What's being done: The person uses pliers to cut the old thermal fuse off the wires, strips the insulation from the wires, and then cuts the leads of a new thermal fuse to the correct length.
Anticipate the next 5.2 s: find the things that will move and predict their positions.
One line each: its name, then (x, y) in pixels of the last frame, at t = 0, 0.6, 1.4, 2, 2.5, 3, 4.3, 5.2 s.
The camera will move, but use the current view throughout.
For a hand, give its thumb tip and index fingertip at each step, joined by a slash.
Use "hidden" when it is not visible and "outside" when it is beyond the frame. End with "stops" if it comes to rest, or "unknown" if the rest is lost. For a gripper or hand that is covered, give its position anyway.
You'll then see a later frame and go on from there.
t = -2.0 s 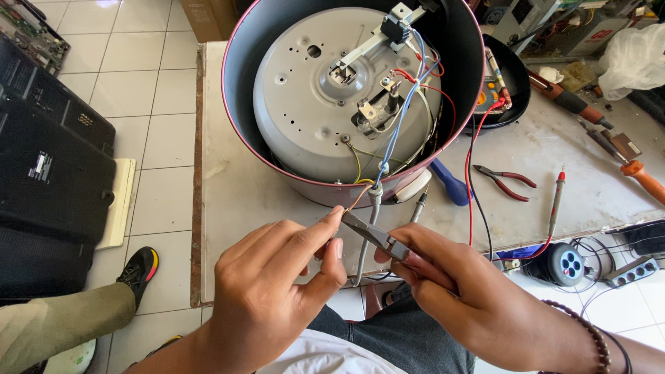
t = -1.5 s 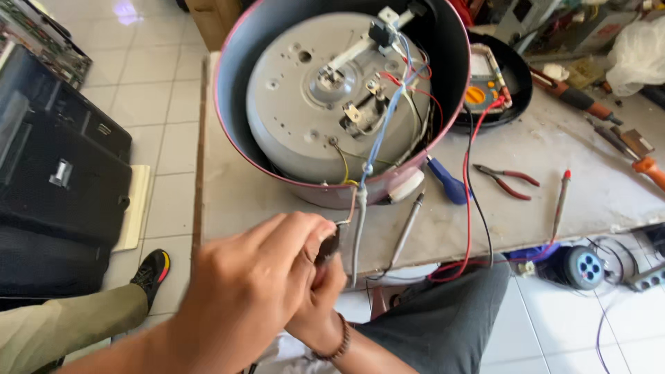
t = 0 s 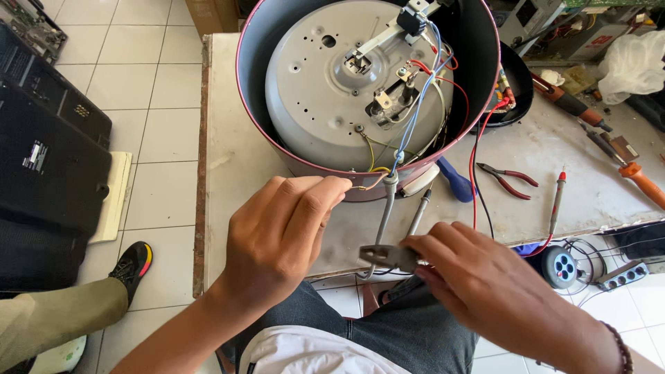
large combination pliers with worn red handles: (405, 259) (455, 203) (418, 183) stops
small red-handled cutting pliers: (502, 177) (502, 177) (529, 175) (547, 173) (503, 220) (420, 207) (419, 210) (412, 207)
brown wire with thermal fuse: (359, 188) (368, 184) (371, 182) (368, 193) (375, 193) (376, 199) (376, 205) (378, 206)
left hand: (333, 192)/(342, 182) (342, 187)/(351, 178) (353, 182)/(357, 177) (347, 205)/(358, 203) (356, 199)/(368, 203) (359, 201)/(371, 206) (354, 213)/(366, 211) (356, 214)/(374, 208)
right hand: (420, 269)/(406, 248) (451, 205)/(451, 187) (492, 189)/(489, 173) (549, 174)/(549, 149) (516, 193)/(486, 168) (436, 177)/(436, 172) (434, 186)/(449, 186) (433, 156)/(467, 200)

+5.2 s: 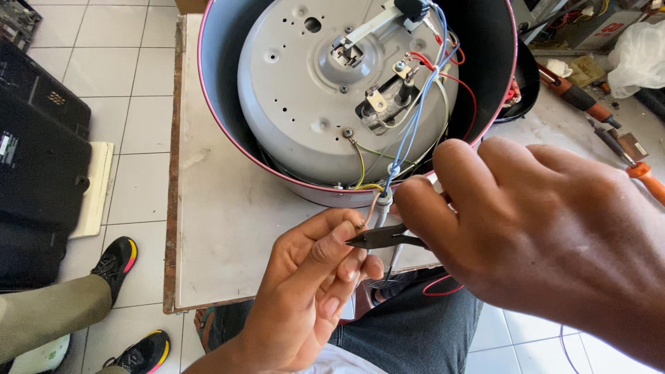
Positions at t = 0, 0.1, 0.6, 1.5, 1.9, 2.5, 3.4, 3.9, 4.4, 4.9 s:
small red-handled cutting pliers: (405, 235) (408, 233) (414, 226) (411, 239) (414, 239) (413, 236) (414, 239) (430, 290) (415, 285) (421, 284)
brown wire with thermal fuse: (366, 222) (352, 220) (366, 222) (363, 221) (366, 220) (365, 222) (354, 219) (358, 226) (339, 241) (307, 219)
left hand: (339, 232)/(361, 223) (335, 229)/(356, 225) (346, 231)/(363, 233) (350, 222)/(360, 226) (354, 224)/(360, 228) (353, 225)/(360, 230) (337, 226)/(343, 230) (339, 244)/(348, 241) (325, 260)/(335, 251) (273, 238)/(281, 233)
right hand: (432, 167)/(470, 221) (432, 184)/(461, 214) (435, 212)/(452, 204) (444, 177)/(462, 211) (443, 175)/(455, 195) (466, 167)/(449, 182) (462, 171)/(431, 182) (397, 289)/(376, 286) (385, 288)/(375, 290) (409, 268)/(387, 257)

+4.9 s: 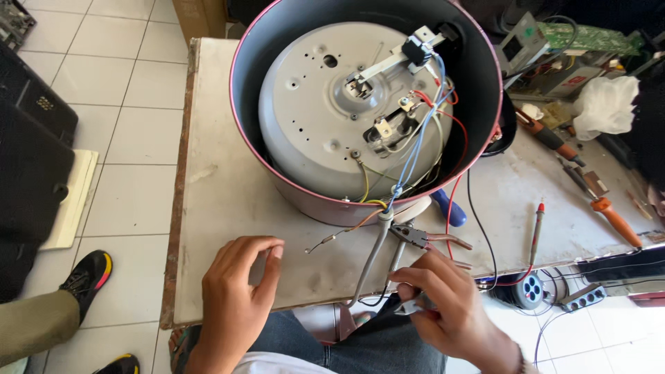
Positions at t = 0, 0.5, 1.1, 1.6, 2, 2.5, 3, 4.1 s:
small red-handled cutting pliers: (418, 302) (414, 256) (577, 209) (495, 208) stops
red-tipped multimeter probe: (536, 233) (536, 233) (536, 233) (536, 233) (594, 215) (489, 277) (509, 265) (392, 354)
grey power cord with plug: (369, 262) (369, 262) (369, 262) (369, 262) (369, 262) (364, 268) (407, 306) (362, 309)
left hand: (282, 253)/(289, 248) (303, 246)/(289, 226) (288, 254)/(285, 243) (311, 293)/(296, 287) (317, 301)/(299, 300) (319, 333)/(299, 344) (288, 360)/outside (358, 342)/(358, 352)
right hand: (407, 287)/(387, 275) (400, 240)/(386, 243) (562, 212)/(541, 194) (530, 219)/(542, 207) (576, 235)/(576, 229) (491, 286)/(505, 266) (515, 271)/(503, 244) (362, 363)/(377, 337)

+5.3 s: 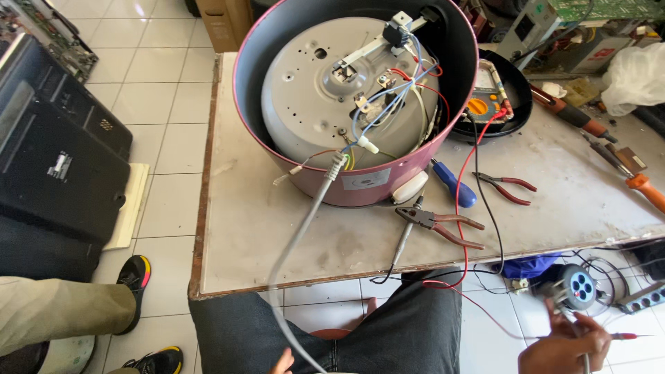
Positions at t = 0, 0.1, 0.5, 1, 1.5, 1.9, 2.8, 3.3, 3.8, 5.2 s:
red-tipped multimeter probe: (592, 337) (630, 342) (543, 323) (417, 294) (535, 78) (536, 52) (515, 214) (583, 273) (394, 296) (352, 286)
analog multimeter with orange dial: (485, 93) (485, 93) (485, 93) (485, 93) (485, 93) (491, 56) (462, 200) (466, 206) stops
grey power cord with plug: (274, 296) (292, 295) (263, 282) (247, 283) (285, 271) (288, 273) (301, 260) (302, 262) (324, 262) (333, 250)
left hand: (285, 364)/(271, 336) (293, 363)/(290, 340) (357, 337)/(371, 292) (309, 297)/(322, 267) (298, 283)/(301, 259) (311, 286)/(306, 257) (316, 273)/(307, 252) (304, 282)/(299, 253) (327, 276)/(342, 256) (315, 270)/(319, 268)
right hand: (593, 332)/(568, 312) (643, 352)/(607, 324) (384, 366)/(385, 369) (404, 298)/(415, 268) (466, 89)/(511, 102) (465, 79)/(530, 52) (434, 226)/(517, 192) (550, 265)/(558, 239) (401, 305)/(393, 274) (411, 298)/(404, 261)

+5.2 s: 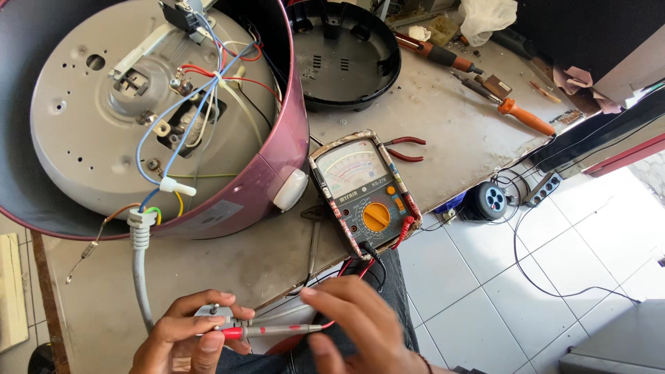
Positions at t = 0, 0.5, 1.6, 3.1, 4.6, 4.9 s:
red-tipped multimeter probe: (265, 331) (272, 317) (267, 323) (264, 322) (262, 328) (264, 327)
black-tipped multimeter probe: (314, 244) (314, 244) (314, 244) (283, 271) (317, 324) (283, 289)
grey power cord with plug: (213, 317) (228, 304) (220, 300) (217, 300) stops
left hand: (214, 334)/(221, 327) (231, 318)/(232, 312) (227, 314)/(232, 314) (227, 309)/(235, 308) stops
right hand: (319, 333)/(307, 287) (426, 230)/(420, 251) (401, 250)/(392, 253) (294, 274)/(280, 261) (322, 320)/(302, 301) (354, 371)/(310, 269)

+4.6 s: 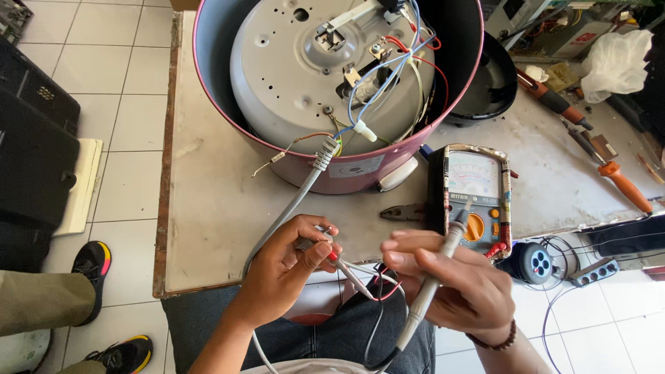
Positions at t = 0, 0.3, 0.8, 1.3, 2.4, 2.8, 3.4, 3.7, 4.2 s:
black-tipped multimeter probe: (434, 278) (526, 208) (415, 35) (273, 34) (238, 23) (253, 15) (465, 222) (523, 183) (497, 106)
analog multimeter with orange dial: (474, 202) (474, 202) (474, 202) (474, 202) (474, 202) (474, 202) (474, 202) (497, 176) (504, 78)
grey power cord with plug: (316, 240) (316, 240) (315, 242) (315, 242) (315, 245) (313, 244) (310, 251) stops
right hand: (427, 281)/(422, 256) (589, 277)/(531, 205) (321, 46)/(307, 9) (245, 63)/(273, 82) (246, 124)/(278, 95) (260, 132)/(275, 99) (417, 248)/(475, 233) (461, 210)/(522, 194) (467, 135)/(517, 85)

